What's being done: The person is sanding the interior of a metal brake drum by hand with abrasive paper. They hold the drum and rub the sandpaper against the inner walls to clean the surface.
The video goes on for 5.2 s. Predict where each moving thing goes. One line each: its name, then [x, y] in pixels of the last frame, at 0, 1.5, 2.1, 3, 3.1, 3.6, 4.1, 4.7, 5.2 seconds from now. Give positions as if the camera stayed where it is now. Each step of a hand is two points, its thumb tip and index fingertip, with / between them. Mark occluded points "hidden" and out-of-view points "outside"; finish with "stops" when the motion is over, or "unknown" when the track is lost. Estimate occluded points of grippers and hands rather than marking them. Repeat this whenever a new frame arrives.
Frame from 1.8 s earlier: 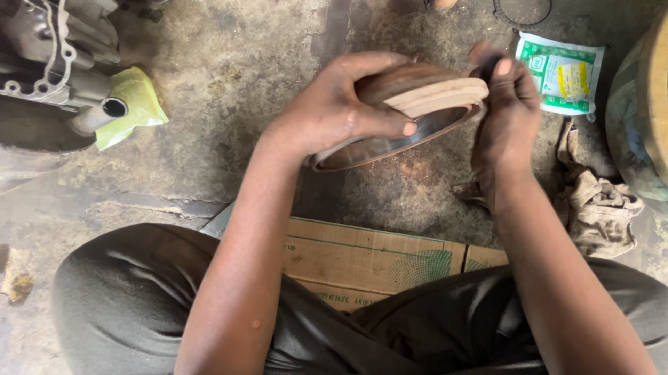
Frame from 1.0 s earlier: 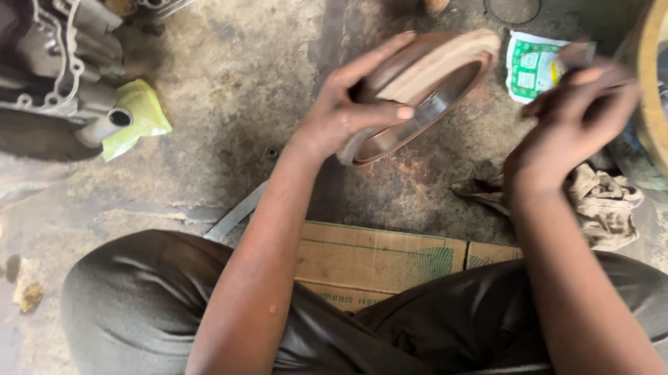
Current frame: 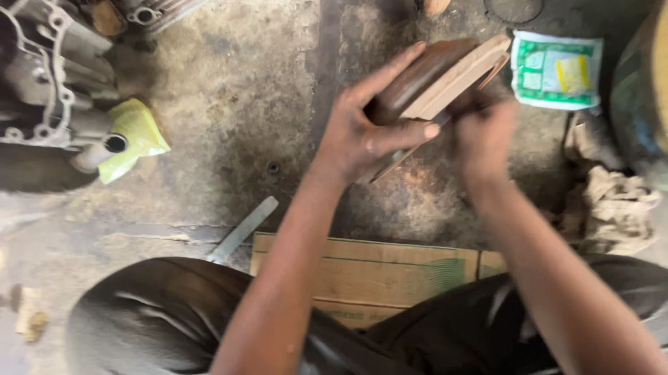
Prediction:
rusty metal brake drum: [436, 99] [417, 97] [431, 96] [421, 100] [429, 103] [414, 112] [388, 130] [388, 122] [386, 130]
piece of sandpaper: hidden [444, 100] [470, 82] [515, 52] [512, 50] [490, 39] [490, 55] [369, 185] [369, 184]
left hand: [437, 138]/[419, 48] [407, 110]/[388, 33] [423, 126]/[406, 47] [399, 131]/[394, 48] [404, 141]/[405, 52] [400, 124]/[385, 42] [395, 123]/[384, 57] [402, 106]/[381, 52] [395, 112]/[382, 51]
right hand: [445, 93]/[436, 89] [424, 111]/[423, 117] [437, 103]/[426, 100] [528, 74]/[520, 56] [487, 82]/[478, 61] [515, 45]/[491, 50] [519, 65]/[499, 91] [368, 182]/[372, 176] [382, 174]/[375, 171]

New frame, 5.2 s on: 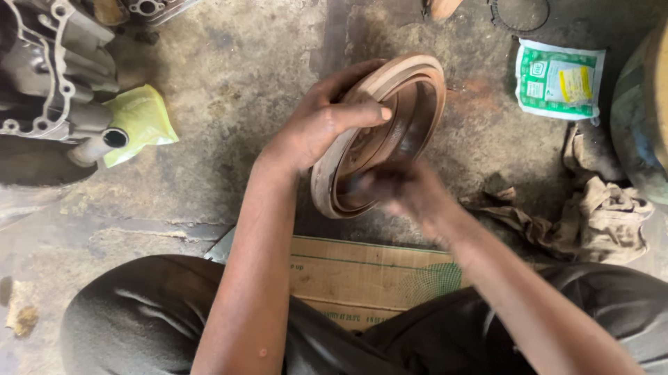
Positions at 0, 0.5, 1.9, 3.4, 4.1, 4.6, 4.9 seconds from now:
rusty metal brake drum: [380, 135] [397, 133] [434, 116] [443, 119] [435, 121] [440, 114] [445, 110]
left hand: [389, 119]/[379, 56] [414, 116]/[392, 58] [407, 166]/[425, 64] [430, 176]/[430, 67] [423, 176]/[428, 67] [424, 171]/[423, 64] [424, 171]/[430, 64]
right hand: [376, 178]/[369, 175] [383, 183]/[385, 177] [418, 129]/[425, 113] [400, 154]/[403, 133] [399, 171]/[393, 156] [418, 146]/[411, 129] [443, 119]/[446, 123]

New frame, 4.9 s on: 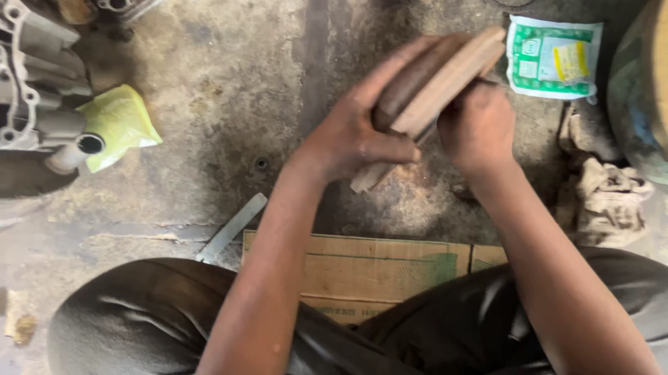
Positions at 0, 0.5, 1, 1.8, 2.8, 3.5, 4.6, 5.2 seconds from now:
rusty metal brake drum: [433, 96] [448, 103] [422, 86] [456, 91] [480, 99] [465, 110] [353, 159] [361, 159]
piece of sandpaper: hidden hidden [494, 90] [490, 129] stops
left hand: [414, 160]/[417, 48] [426, 167]/[443, 51] [423, 150]/[404, 37] [442, 144]/[444, 39] [397, 14]/[421, 50] [373, 55]/[386, 78] [295, 142]/[301, 132] [313, 160]/[312, 136]
right hand: [433, 106]/[437, 109] [395, 154]/[384, 144] [500, 95]/[501, 92] [551, 44]/[479, 57] [562, 83]/[560, 84] [558, 78]/[537, 74] [406, 116]/[399, 112] [407, 129]/[416, 125]

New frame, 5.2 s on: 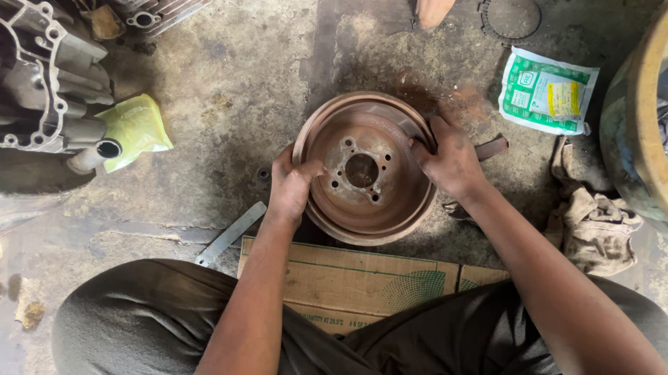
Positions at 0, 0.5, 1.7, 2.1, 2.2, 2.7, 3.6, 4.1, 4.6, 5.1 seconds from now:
rusty metal brake drum: [365, 169] [367, 169] [400, 131] [387, 129] [377, 120] [399, 88] [419, 108] [423, 97] [427, 100] [435, 106]
piece of sandpaper: [492, 148] [492, 148] [492, 148] [483, 145] [481, 144] [484, 126] [545, 74] [482, 103] [482, 101] [502, 93]
left hand: [319, 167]/[319, 144] [317, 170]/[319, 144] [350, 161]/[354, 102] [368, 178]/[361, 99] [359, 157]/[341, 82] [379, 142]/[376, 39] [391, 169]/[419, 64] [392, 161]/[412, 56] [396, 163]/[414, 60] [394, 175]/[423, 65]
right hand: [412, 143]/[421, 139] [422, 145]/[424, 138] [494, 151]/[495, 129] [487, 148]/[491, 120] [482, 144]/[489, 122] [481, 127]/[495, 114] [525, 80]/[536, 86] [474, 107]/[487, 110] [485, 107]/[489, 120] [507, 91]/[509, 107]

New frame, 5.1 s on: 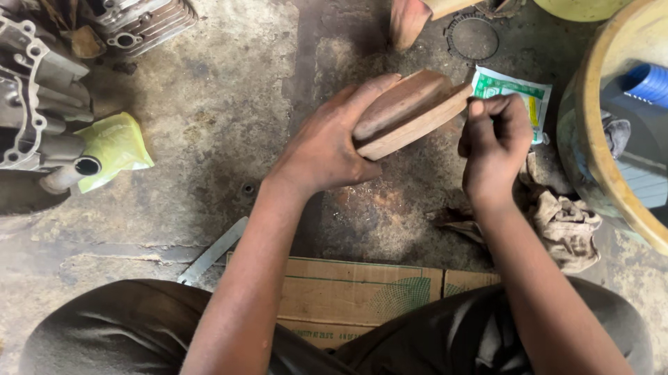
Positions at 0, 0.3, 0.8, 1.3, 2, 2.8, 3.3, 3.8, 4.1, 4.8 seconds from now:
rusty metal brake drum: [412, 115] [411, 112] [415, 115] [405, 105] [415, 98] [433, 83] [430, 94] [434, 90] [436, 92] [435, 97]
piece of sandpaper: [472, 100] [471, 94] [477, 96] [469, 89] [479, 74] [486, 65] [487, 69] [491, 75] [490, 74] [489, 93]
left hand: [377, 182]/[399, 77] [380, 179]/[397, 73] [381, 180]/[395, 78] [374, 167]/[388, 65] [388, 163]/[398, 64] [409, 143]/[409, 41] [396, 151]/[397, 59] [389, 144]/[400, 57] [388, 144]/[400, 59] [390, 150]/[408, 67]
right hand: [477, 100]/[479, 115] [474, 94]/[478, 109] [481, 97]/[485, 111] [477, 95]/[482, 108] [487, 74]/[491, 86] [493, 62]/[499, 77] [494, 67]/[498, 83] [499, 78]/[503, 91] [500, 79]/[503, 97] [493, 93]/[501, 110]

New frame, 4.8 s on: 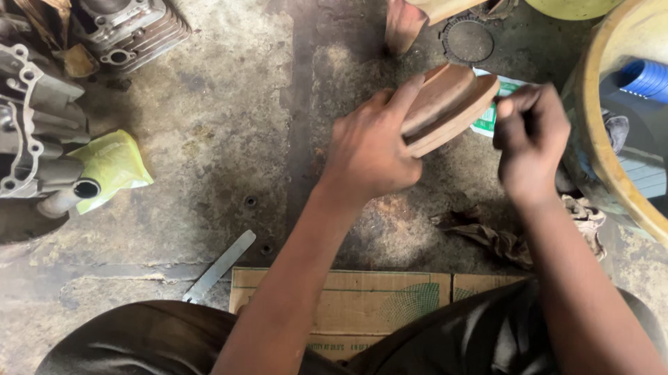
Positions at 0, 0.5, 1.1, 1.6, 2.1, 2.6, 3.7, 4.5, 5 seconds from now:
rusty metal brake drum: [447, 107] [445, 100] [443, 102] [447, 109] [438, 97] [452, 87] stops
piece of sandpaper: [499, 101] [499, 89] [495, 92] [501, 86] [491, 81] [498, 67] [496, 73] [502, 69] [503, 67]
left hand: [402, 160]/[418, 78] [398, 149]/[411, 63] [397, 155]/[409, 70] [403, 159]/[410, 75] [401, 158]/[406, 73] [417, 129]/[405, 52] [399, 129]/[423, 60] [407, 138]/[420, 69] [404, 138]/[416, 70]
right hand: [502, 101]/[511, 118] [506, 95]/[513, 106] [503, 99]/[509, 113] [506, 79]/[509, 95] [494, 86]/[504, 102] [502, 74]/[507, 87] [502, 80]/[505, 95] [503, 69]/[505, 84] [510, 66]/[510, 81]

